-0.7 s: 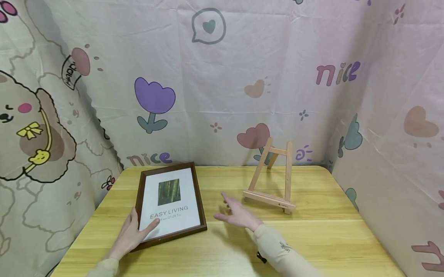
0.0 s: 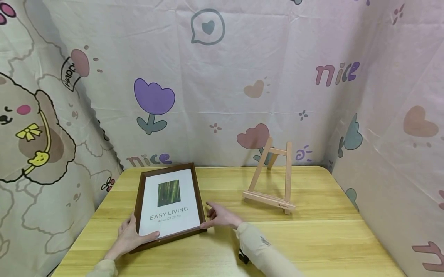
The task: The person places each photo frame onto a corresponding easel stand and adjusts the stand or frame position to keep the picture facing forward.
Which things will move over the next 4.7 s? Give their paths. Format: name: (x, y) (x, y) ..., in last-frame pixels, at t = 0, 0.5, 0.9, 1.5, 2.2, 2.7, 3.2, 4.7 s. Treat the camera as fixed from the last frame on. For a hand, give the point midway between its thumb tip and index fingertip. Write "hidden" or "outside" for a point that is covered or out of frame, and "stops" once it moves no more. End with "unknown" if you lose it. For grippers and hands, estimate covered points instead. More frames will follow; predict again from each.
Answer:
brown wooden photo frame: (169, 204) (168, 204) (169, 205) (169, 204) (169, 201) (169, 198) (170, 196) (172, 181)
left hand: (136, 226) (134, 230) (134, 231) (134, 231) (134, 230) (135, 229) (135, 228) (140, 216)
right hand: (199, 217) (194, 219) (192, 219) (192, 219) (192, 218) (193, 215) (194, 214) (201, 204)

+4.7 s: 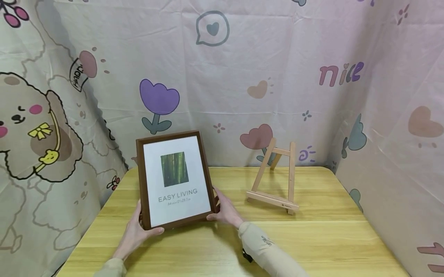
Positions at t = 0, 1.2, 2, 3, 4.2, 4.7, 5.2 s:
brown wooden photo frame: (176, 180) (184, 171) (195, 166) (210, 161) (232, 158) (240, 157) (248, 156)
left hand: (145, 214) (154, 206) (164, 201) (180, 193) (200, 187) (208, 184) (216, 183)
right hand: (205, 203) (214, 197) (225, 195) (239, 192) (258, 193) (266, 193) (274, 193)

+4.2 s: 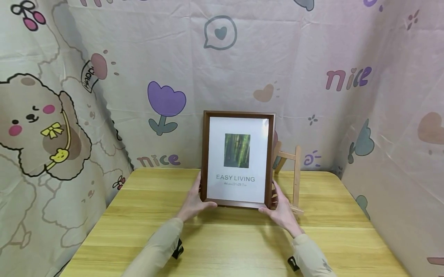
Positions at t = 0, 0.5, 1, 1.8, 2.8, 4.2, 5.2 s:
brown wooden photo frame: (237, 160) (245, 159) (254, 159) (264, 158) (278, 158) (285, 160) (286, 160)
left hand: (205, 188) (213, 186) (220, 185) (231, 182) (242, 180) (249, 180) (251, 183)
right hand: (263, 196) (270, 196) (278, 197) (289, 196) (300, 196) (304, 197) (306, 197)

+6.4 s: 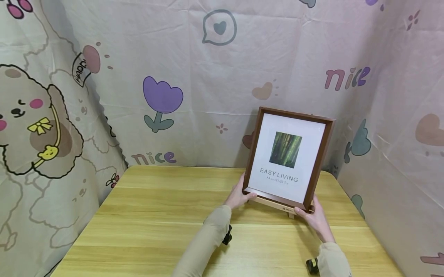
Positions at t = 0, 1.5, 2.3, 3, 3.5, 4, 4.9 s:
brown wooden photo frame: (284, 159) (280, 159) (276, 159) (272, 159) (269, 159) (265, 158) (257, 158)
small light wooden easel: (273, 205) (271, 205) (268, 205) (264, 205) (261, 205) (258, 205) (252, 204)
left hand: (248, 183) (243, 183) (240, 183) (237, 184) (234, 184) (231, 184) (224, 185)
right hand: (298, 201) (300, 198) (296, 197) (292, 197) (290, 196) (286, 195) (279, 194)

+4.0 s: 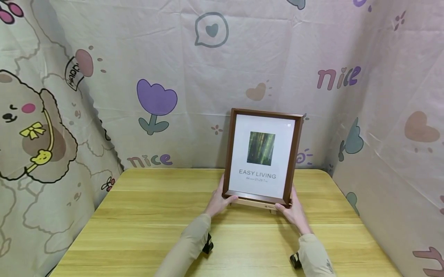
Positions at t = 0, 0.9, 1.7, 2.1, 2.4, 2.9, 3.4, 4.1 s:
brown wooden photo frame: (259, 158) (252, 158) (245, 157) (241, 156) (239, 156) (234, 156) stops
small light wooden easel: (253, 205) (247, 204) (241, 204) (239, 203) (237, 203) (233, 203) stops
left hand: (226, 185) (219, 186) (212, 187) (209, 188) unknown
right hand: (281, 194) (275, 193) (267, 192) (265, 191) (262, 191) (258, 190) stops

